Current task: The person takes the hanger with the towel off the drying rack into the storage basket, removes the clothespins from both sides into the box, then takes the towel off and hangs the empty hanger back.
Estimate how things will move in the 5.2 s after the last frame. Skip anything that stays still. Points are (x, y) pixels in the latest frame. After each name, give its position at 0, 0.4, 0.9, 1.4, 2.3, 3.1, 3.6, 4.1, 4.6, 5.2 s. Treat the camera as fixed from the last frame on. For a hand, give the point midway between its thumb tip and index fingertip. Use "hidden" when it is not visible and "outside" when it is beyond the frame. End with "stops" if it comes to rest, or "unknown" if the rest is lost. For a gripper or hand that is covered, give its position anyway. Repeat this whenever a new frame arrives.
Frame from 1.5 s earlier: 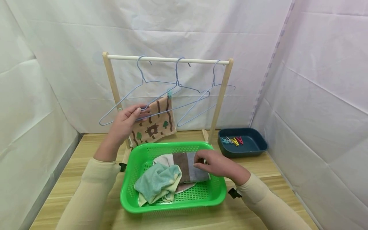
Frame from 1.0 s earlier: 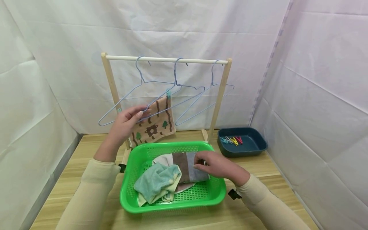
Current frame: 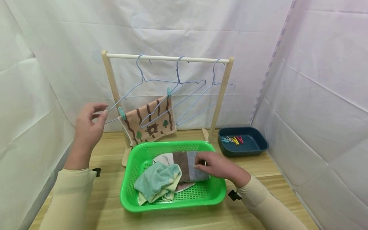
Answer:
blue wire hanger: (142, 92) (142, 92) (143, 91) (141, 90) (126, 85) (115, 90) (111, 87) (118, 98) (132, 109) (157, 117)
beige towel with brown stripes: (149, 121) (149, 121) (150, 121) (149, 122) (138, 123) (129, 129) (128, 126) (137, 136) (147, 150) (164, 158)
light blue clothespin: (169, 91) (169, 92) (169, 91) (170, 92) (160, 88) (157, 95) (156, 93) (166, 110) (178, 131) (196, 143)
light blue clothespin: (122, 114) (122, 114) (122, 115) (120, 115) (103, 113) (89, 119) (84, 120) (85, 128) (94, 135) (116, 138)
left hand: (105, 108) (114, 109) (114, 109) (108, 108) (88, 107) (71, 113) (63, 114) (67, 118) (79, 123) (105, 126)

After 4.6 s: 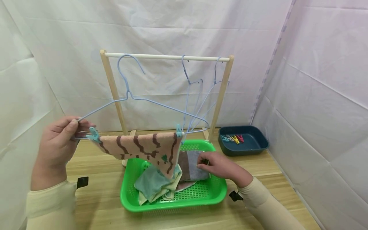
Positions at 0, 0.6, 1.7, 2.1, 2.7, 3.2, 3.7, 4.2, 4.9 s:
blue wire hanger: (132, 109) (157, 117) (174, 124) (175, 126) (178, 129) stops
beige towel with brown stripes: (147, 149) (164, 158) (177, 160) stops
light blue clothespin: (179, 130) (197, 142) (206, 141) (208, 143) (208, 144) (208, 143) (207, 143) hidden hidden
light blue clothespin: (94, 135) (116, 138) (139, 142) (143, 145) (145, 147) stops
left hand: (79, 124) (105, 126) (130, 134) (134, 138) (137, 140) stops
right hand: (198, 168) (199, 169) (204, 167) (208, 157) (207, 144) (207, 144) (205, 147) (205, 147) (206, 144)

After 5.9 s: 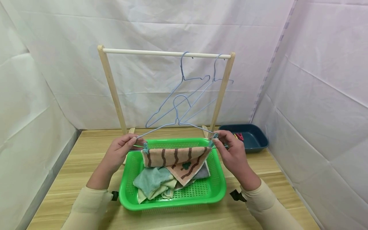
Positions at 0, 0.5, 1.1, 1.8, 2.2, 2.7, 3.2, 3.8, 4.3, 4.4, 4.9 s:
light blue clothespin: (213, 139) (215, 137) (219, 134) (230, 124) (231, 126) (227, 131) (227, 136) (227, 138) stops
right hand: (214, 139) (214, 139) (216, 136) (229, 127) (230, 130) (229, 136) (229, 140) stops

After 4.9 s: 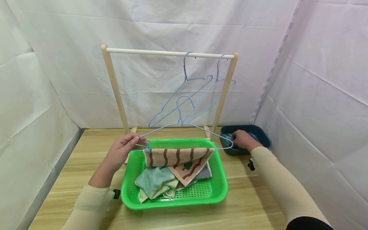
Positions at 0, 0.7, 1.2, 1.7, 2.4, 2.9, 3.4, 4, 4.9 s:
beige towel with brown stripes: (182, 162) (182, 162) (180, 162) (174, 167) (180, 167) stops
right hand: (233, 142) (225, 119) (194, 139) (160, 146) (148, 148) (146, 151) stops

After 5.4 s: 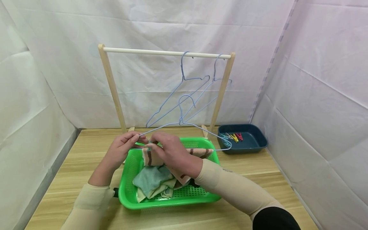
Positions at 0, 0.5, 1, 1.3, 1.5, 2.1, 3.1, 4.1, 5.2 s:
beige towel with brown stripes: (175, 169) (175, 168) (175, 168) (175, 168) (175, 167) hidden (180, 161) stops
light blue clothespin: hidden (155, 142) (156, 142) (158, 141) (161, 141) (171, 137) (214, 113) (231, 116) (231, 126)
right hand: (148, 147) (152, 146) (153, 146) (155, 145) (158, 144) (168, 139) (212, 115) (233, 122) (235, 133)

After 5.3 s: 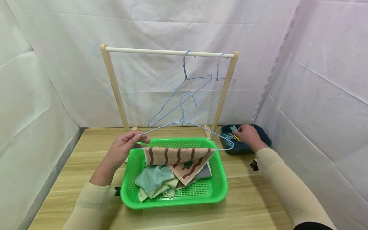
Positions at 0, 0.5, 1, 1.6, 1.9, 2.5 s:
light blue clothespin: (234, 128) (234, 136) (235, 140) (235, 141) stops
right hand: (238, 136) (238, 142) (239, 146) (239, 146) (238, 146) (239, 121)

